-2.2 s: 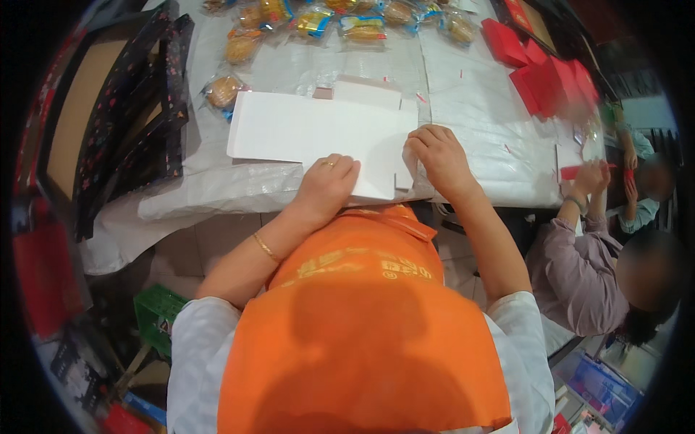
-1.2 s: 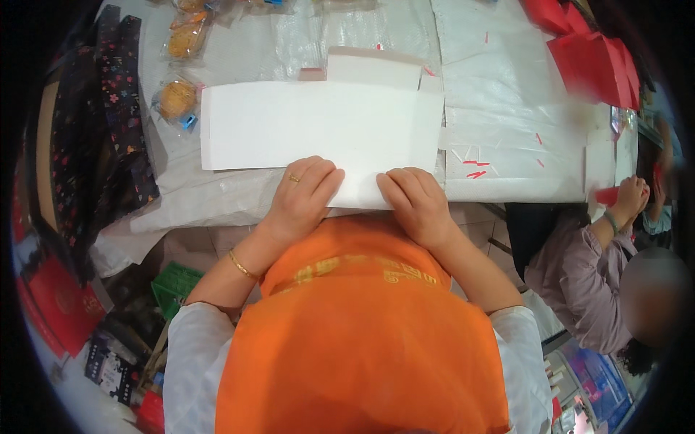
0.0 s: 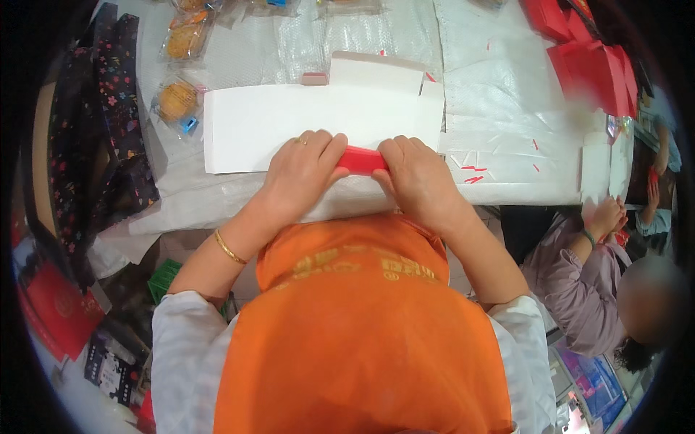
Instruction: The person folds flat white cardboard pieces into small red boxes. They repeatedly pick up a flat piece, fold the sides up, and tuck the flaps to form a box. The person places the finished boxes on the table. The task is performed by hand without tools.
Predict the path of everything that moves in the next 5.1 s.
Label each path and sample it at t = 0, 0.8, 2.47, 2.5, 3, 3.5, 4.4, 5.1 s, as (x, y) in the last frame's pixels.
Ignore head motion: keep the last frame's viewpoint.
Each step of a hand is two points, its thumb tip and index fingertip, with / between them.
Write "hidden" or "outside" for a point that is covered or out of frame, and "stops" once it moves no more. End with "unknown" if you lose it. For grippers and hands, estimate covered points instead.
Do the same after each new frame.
stack of flat white-and-red box blanks: (335, 117) (337, 135) (345, 126) (345, 125) (347, 130) (347, 117) (321, 134) (321, 144)
left hand: (340, 172)/(340, 152) (344, 204)/(337, 198) (327, 198)/(330, 178) (329, 196)/(333, 175) (333, 183)/(337, 178) (337, 163)/(325, 155) (239, 194)/(230, 156) (268, 183)/(281, 166)
right hand: (380, 174)/(387, 161) (385, 205)/(384, 199) (417, 192)/(415, 182) (417, 193)/(415, 184) (368, 196)/(375, 182) (344, 168)/(360, 154) (347, 186)/(343, 179) (350, 193)/(340, 178)

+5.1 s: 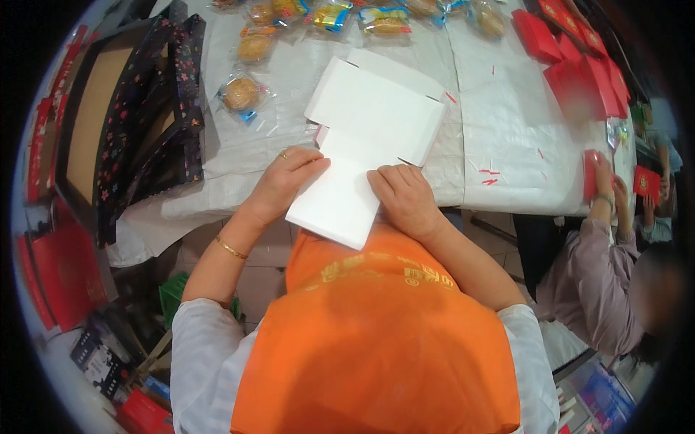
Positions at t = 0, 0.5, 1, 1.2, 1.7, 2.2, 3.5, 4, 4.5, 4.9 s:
stack of flat white-and-red box blanks: (361, 146) (373, 123) (375, 115) (368, 114) (368, 120) (367, 120) (381, 130) (406, 130) (401, 122) (403, 129)
left hand: (310, 179)/(324, 163) (330, 158)/(324, 142) (334, 151)/(324, 136) (333, 145)/(327, 120) (338, 162)/(344, 127) (339, 161)/(343, 138) (269, 112)/(264, 83) (368, 117)/(362, 77) (377, 100)/(375, 62) (328, 89)/(280, 74)
right hand: (383, 192)/(376, 176) (381, 173)/(390, 158) (380, 163)/(397, 145) (387, 164)/(387, 146) (400, 176)/(401, 148) (395, 161)/(398, 142) (460, 145)/(463, 135) (448, 186)/(452, 173) (421, 191)/(417, 190) (435, 206)/(428, 198)

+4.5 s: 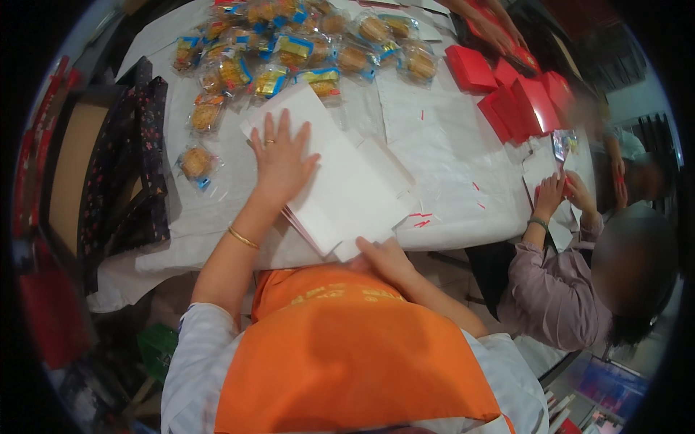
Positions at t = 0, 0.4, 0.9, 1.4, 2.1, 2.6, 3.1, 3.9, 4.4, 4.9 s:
stack of flat white-and-red box blanks: (335, 179) (337, 185) (404, 165) (359, 155) (338, 162) (340, 102) stops
single white-and-red box blank: hidden hidden hidden hidden hidden (345, 151) (340, 136) (336, 172) (369, 175) (366, 199)
left hand: (314, 160)/(309, 124) (268, 155)/(228, 142) (341, 106)/(348, 94) (292, 101)/(306, 92) (321, 234)/(319, 184) (316, 222)/(305, 175) (308, 201)/(288, 146) (329, 217)/(332, 202) (403, 248)/(413, 231) (266, 197)/(271, 153)
right hand: (358, 240)/(356, 238) (373, 251)/(369, 244) (381, 234)/(374, 226) (329, 225)/(319, 228) (353, 231)/(348, 200) (350, 210)/(351, 203) (378, 183)/(378, 176) (379, 203)/(380, 182) (423, 207)/(430, 187) (436, 202)/(427, 179)

